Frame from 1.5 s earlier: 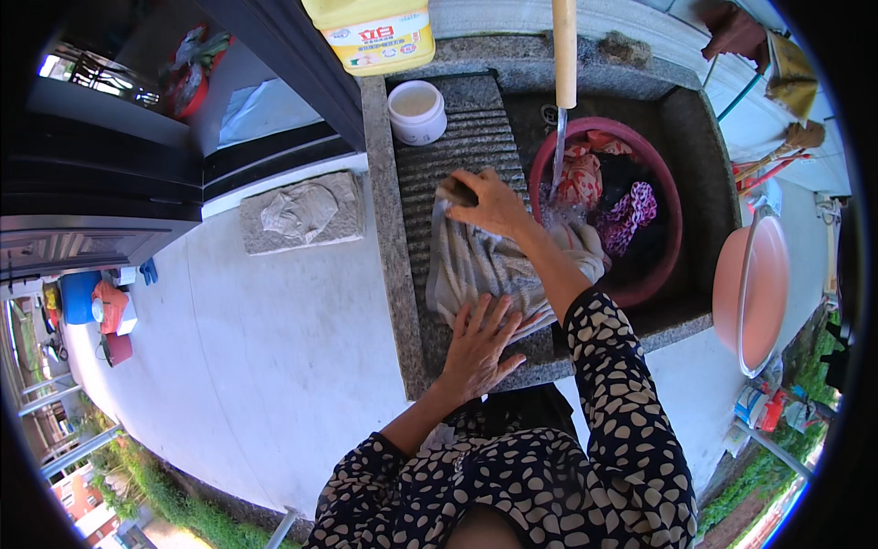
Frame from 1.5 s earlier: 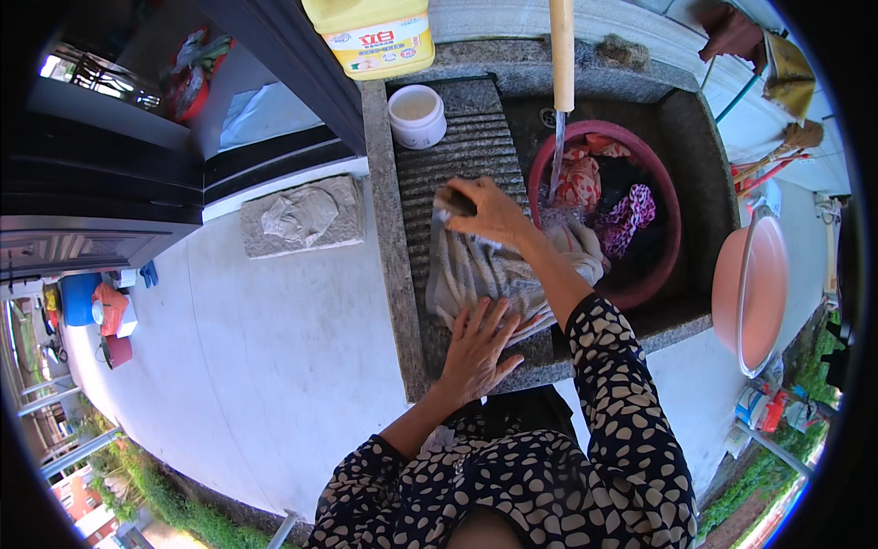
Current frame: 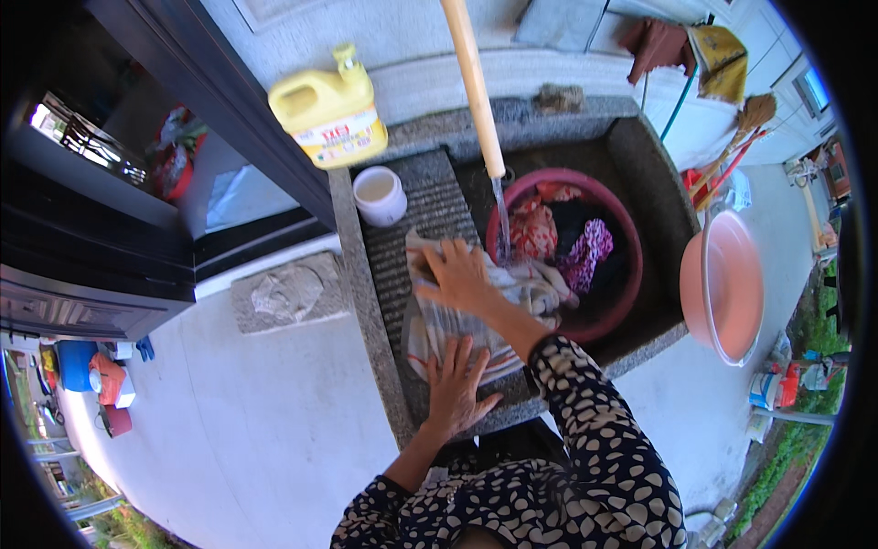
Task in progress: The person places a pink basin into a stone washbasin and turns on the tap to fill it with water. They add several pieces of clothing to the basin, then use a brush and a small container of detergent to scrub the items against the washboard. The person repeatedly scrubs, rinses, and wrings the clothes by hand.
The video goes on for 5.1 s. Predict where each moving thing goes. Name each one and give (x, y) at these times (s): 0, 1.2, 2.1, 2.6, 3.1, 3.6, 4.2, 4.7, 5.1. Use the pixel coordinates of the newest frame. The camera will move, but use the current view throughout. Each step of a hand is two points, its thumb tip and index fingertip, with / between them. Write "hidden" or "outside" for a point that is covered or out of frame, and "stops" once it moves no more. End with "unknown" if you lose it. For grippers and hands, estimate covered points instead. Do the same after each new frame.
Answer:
wooden scrub brush with blue bristles: (442, 270) (461, 273) (471, 314) (464, 306) (460, 310) (456, 297) (451, 334) (436, 336) (430, 256)
left hand: (498, 398)/(488, 352) (496, 395)/(487, 350) (499, 380)/(496, 342) (500, 381)/(504, 347) (506, 389)/(510, 350) (504, 381)/(512, 351) (526, 384)/(530, 366) (499, 408)/(489, 362) (506, 420)/(492, 367)
right hand: (427, 289)/(427, 247) (480, 87)/(480, 72) (462, 325)/(449, 298) (456, 308)/(443, 284) (453, 308)/(440, 285) (449, 302)/(437, 278) (449, 336)/(433, 316) (434, 336)/(419, 314) (422, 284)/(416, 258)

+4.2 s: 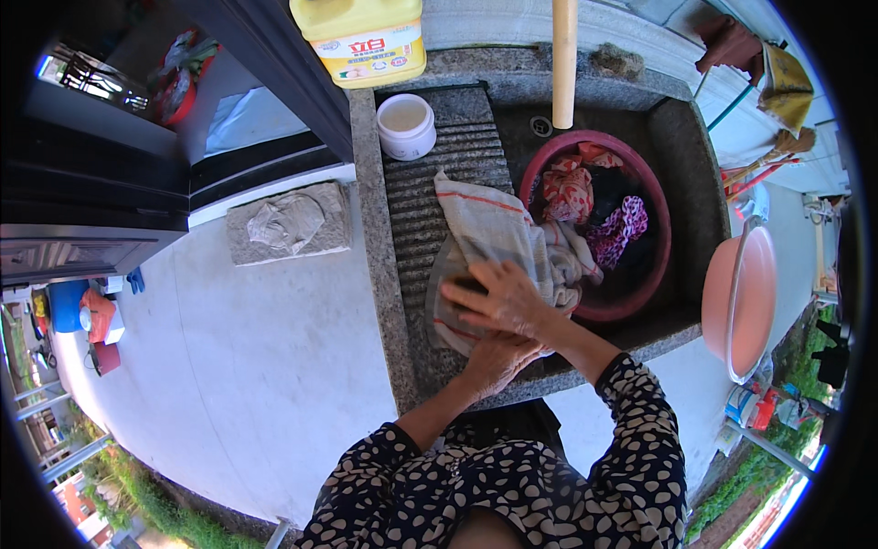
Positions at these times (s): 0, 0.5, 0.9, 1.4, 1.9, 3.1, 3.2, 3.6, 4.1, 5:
wooden scrub brush with blue bristles: (468, 292) (451, 293) (457, 203) (461, 201) (474, 168) (480, 183) (483, 270) (515, 182) (503, 186) (481, 297)
grey towel with red stripes: (494, 254) (498, 257) (493, 277) (491, 281) (491, 275) (492, 282) (486, 263) (497, 277) (490, 273) (500, 257)
left hand: (537, 357)/(545, 339) (507, 379)/(504, 328) (512, 393)/(507, 334) (513, 394)/(505, 334) (496, 383)/(487, 339) (467, 337)/(466, 332) (463, 337)/(461, 330) (463, 341)/(464, 324) (462, 341)/(466, 325) (455, 324)/(449, 315)
right hand: (466, 294)/(452, 270) (449, 292)/(436, 266) (443, 232)/(440, 203) (452, 227)/(449, 196) (460, 179)/(463, 156) (465, 209)/(466, 179) (470, 290)/(467, 256) (492, 197)/(497, 170) (483, 202)/(490, 173) (478, 300)/(477, 268)

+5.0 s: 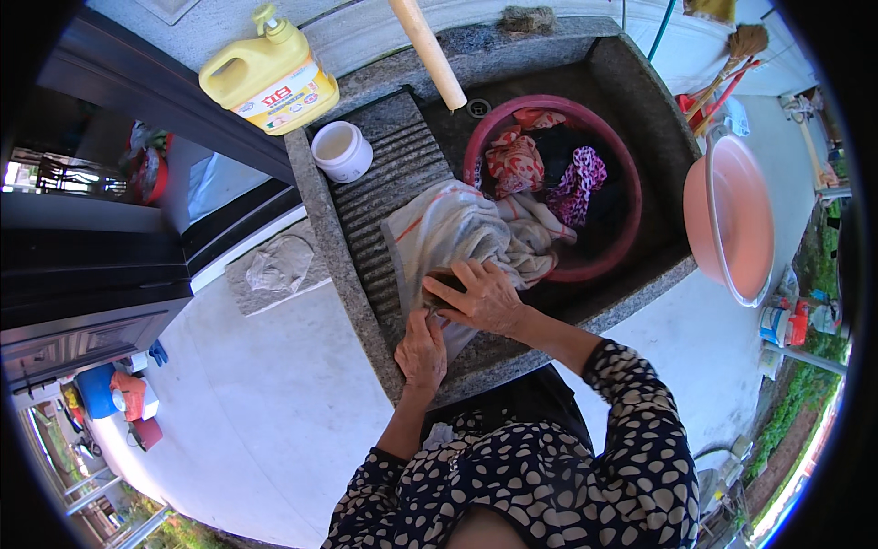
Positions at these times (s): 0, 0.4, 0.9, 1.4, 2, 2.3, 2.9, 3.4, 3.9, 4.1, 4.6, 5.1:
wooden scrub brush with blue bristles: (447, 290) (478, 203) (430, 258) (532, 218) (590, 151) (507, 170) (452, 244) (435, 201) (436, 176) (451, 270) (446, 274) (451, 235)
grey towel with red stripes: (460, 247) (452, 257) (457, 229) (484, 219) (536, 214) (488, 254) (433, 228) (448, 249) (453, 248) (443, 227) (442, 225) (453, 248)
left hand: (434, 321)/(426, 314) (429, 323)/(414, 314) (420, 281)/(408, 268) (526, 270)/(497, 250) (525, 282)/(520, 279) (458, 294)/(460, 289) (491, 314)/(473, 287) (481, 315)/(472, 297) (480, 312)/(472, 304) (480, 315)/(471, 308) (483, 316)/(474, 306) (421, 266)/(408, 265)
right hand: (444, 293)/(432, 264) (458, 207)/(462, 171) (439, 276)/(402, 236) (536, 207)/(503, 181) (600, 135)/(569, 132) (504, 154)/(491, 135) (456, 261)/(433, 226) (434, 231)/(418, 203) (431, 204)/(419, 174) (447, 280)/(427, 253) (442, 275)/(422, 250) (446, 247)/(430, 218)

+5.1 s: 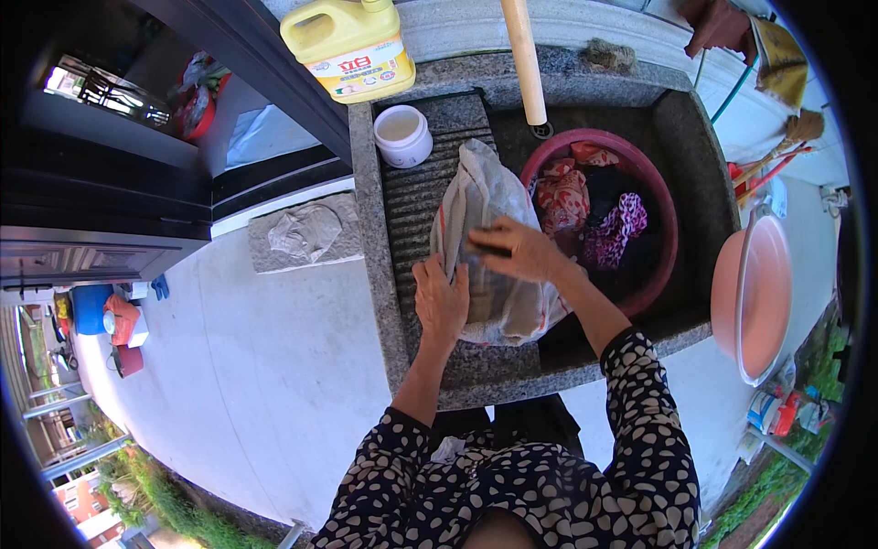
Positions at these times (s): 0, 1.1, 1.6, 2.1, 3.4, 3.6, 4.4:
wooden scrub brush with blue bristles: (491, 244) (468, 208) (472, 204) (470, 208) (467, 209) (479, 255) (493, 191)
grey towel with red stripes: (490, 258) (485, 263) (487, 264) (487, 265) (484, 264) (481, 235) (495, 239)
left hand: (455, 268)/(441, 263) (498, 342)/(499, 320) (500, 342)/(502, 324) (500, 340)/(500, 326) (492, 334)/(494, 320) (491, 335)/(494, 324) (536, 285)/(535, 260)
right hand: (484, 255)/(474, 223) (458, 229)/(452, 200) (460, 220)/(456, 192) (461, 223)/(455, 194) (463, 237)/(454, 206) (471, 269)/(459, 242) (568, 201)/(553, 196)

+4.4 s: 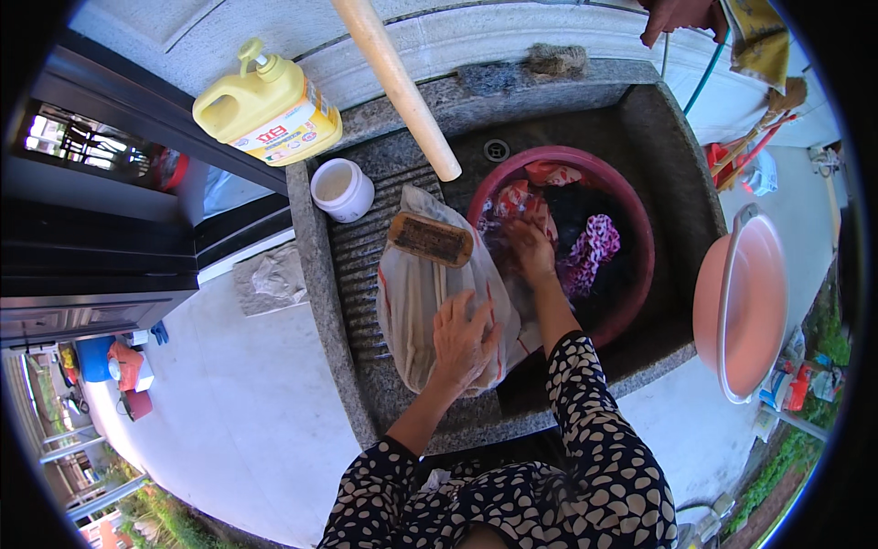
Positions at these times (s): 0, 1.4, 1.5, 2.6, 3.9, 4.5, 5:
wooden scrub brush with blue bristles: (431, 239) (408, 193) (411, 180) (419, 246) (399, 243) (405, 255) (508, 299)
grey towel with red stripes: (439, 288) (432, 295) (433, 292) (440, 327) (433, 339) (436, 347) (445, 343)
left hand: (488, 327)/(483, 304) (461, 368)/(458, 348) (460, 367)/(457, 350) (430, 388)/(422, 398) (451, 397)/(439, 406) (450, 408)/(439, 418) (420, 352)/(440, 331)
right hand: (523, 224)/(507, 221) (396, 206)/(396, 184) (396, 203)/(396, 181) (416, 265)/(400, 239) (395, 263)/(382, 235) (400, 274)/(390, 246) (500, 295)/(485, 277)

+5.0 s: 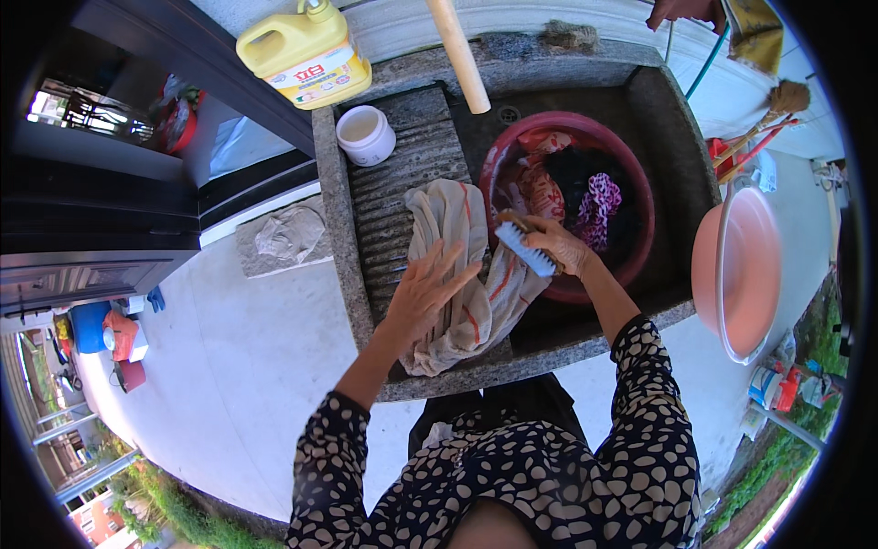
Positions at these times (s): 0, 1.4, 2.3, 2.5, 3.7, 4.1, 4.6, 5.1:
wooden scrub brush with blue bristles: (527, 244) (388, 143) (453, 168) (441, 118) (531, 207) stops
grey towel with red stripes: (464, 283) (442, 274) (437, 255) (438, 242) (424, 248) (432, 247) (432, 235) (432, 245)
left hand: (439, 290)/(461, 268) (407, 346)/(400, 335) (413, 350)/(391, 334) (424, 345)/(425, 315) (450, 352)/(436, 316) (451, 352)/(438, 317) (455, 347)/(448, 309) (451, 351)/(454, 332)
right hand: (520, 239)/(505, 225) (388, 168)/(389, 126) (454, 182)/(463, 151) (441, 144)/(452, 107) (414, 175)/(408, 143) (388, 159)/(390, 155) (445, 239)/(445, 234) (419, 239)/(416, 232)

